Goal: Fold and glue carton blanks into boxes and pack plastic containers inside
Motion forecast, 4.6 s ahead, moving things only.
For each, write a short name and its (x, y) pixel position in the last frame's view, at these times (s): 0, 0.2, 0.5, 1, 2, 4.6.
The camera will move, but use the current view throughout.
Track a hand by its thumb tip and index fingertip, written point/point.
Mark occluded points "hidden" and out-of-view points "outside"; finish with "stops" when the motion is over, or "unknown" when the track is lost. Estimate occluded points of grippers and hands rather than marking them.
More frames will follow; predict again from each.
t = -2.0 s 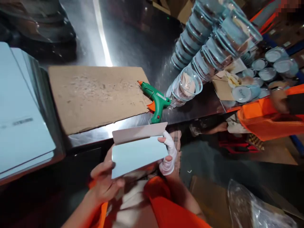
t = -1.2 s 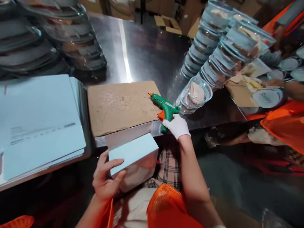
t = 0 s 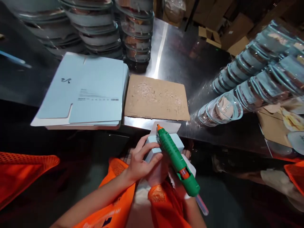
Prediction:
light blue carton box: (161, 151) (161, 150) (159, 152) (158, 150) (157, 161) (161, 174)
green hot glue gun: (177, 160) (175, 157) hidden hidden (191, 118) (191, 118)
round clear plastic container with blue rim: (225, 109) (225, 109) (225, 109) (225, 109) (225, 109) (241, 129)
left hand: (159, 153)/(159, 147) (159, 153)/(159, 148) (158, 153)/(158, 148) (151, 150)/(150, 144) (145, 152)/(142, 136) (148, 175)/(153, 153)

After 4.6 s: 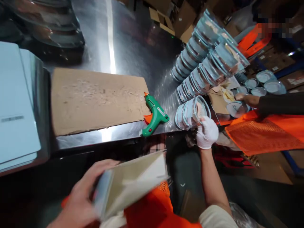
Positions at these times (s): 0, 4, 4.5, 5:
light blue carton box: (132, 185) (122, 163) (116, 164) (110, 170)
green hot glue gun: (155, 113) hidden hidden (156, 107)
left hand: (117, 195)/(116, 168) (123, 165)/(120, 157) (113, 167)/(111, 158) (93, 174)/(96, 162)

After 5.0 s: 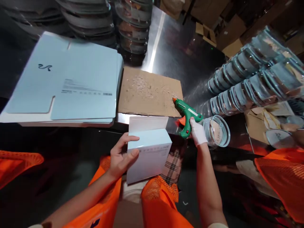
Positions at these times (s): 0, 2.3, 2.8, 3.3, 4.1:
light blue carton box: (148, 151) (196, 74) stops
right hand: (190, 116)/(187, 124) (203, 68)/(200, 76) (194, 79)/(196, 74) (211, 115)/(220, 105) (198, 186)/(197, 178)

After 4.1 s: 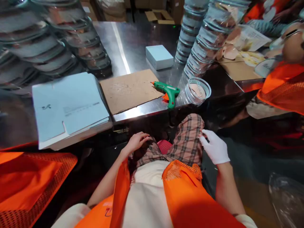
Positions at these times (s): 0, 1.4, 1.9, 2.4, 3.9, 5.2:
green hot glue gun: (168, 91) (168, 91) (168, 91) (168, 91) (168, 91) (173, 84)
light blue carton box: (69, 106) (69, 106) (72, 104) (145, 113) (154, 119) (149, 118)
left hand: (148, 137)/(149, 136) (30, 103)/(6, 107) (50, 107)/(33, 112) (116, 116)/(117, 117) (151, 131)/(146, 122) (143, 113)/(137, 109)
right hand: (201, 135)/(199, 130) (173, 124)/(170, 124) (173, 122)/(169, 123) (176, 97)/(172, 92) (167, 111)/(163, 109) (170, 101)/(169, 102)

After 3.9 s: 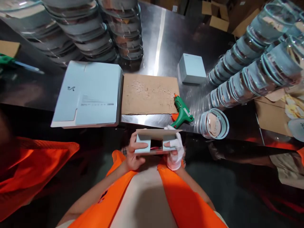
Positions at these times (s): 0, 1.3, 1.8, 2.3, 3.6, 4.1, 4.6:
green hot glue gun: (182, 110) (191, 118) (189, 123) (188, 127) (181, 107) stops
light blue carton box: (156, 141) (152, 137) (153, 137) (152, 137) (152, 145) (146, 138) (160, 135)
left hand: (146, 157)/(146, 144) (147, 132)/(144, 125) (151, 136)/(147, 128) (147, 136)/(142, 128) (144, 138)/(142, 133) (131, 128)/(123, 124) (139, 128)/(134, 117)
right hand: (171, 143)/(169, 134) (178, 133)/(177, 132) unknown

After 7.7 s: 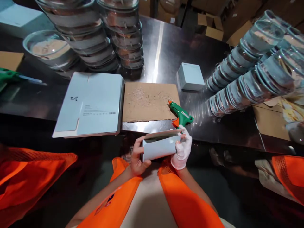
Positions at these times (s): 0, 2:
light blue carton box: (161, 146) (153, 143)
left hand: (147, 162)/(145, 149) (152, 142)/(150, 137)

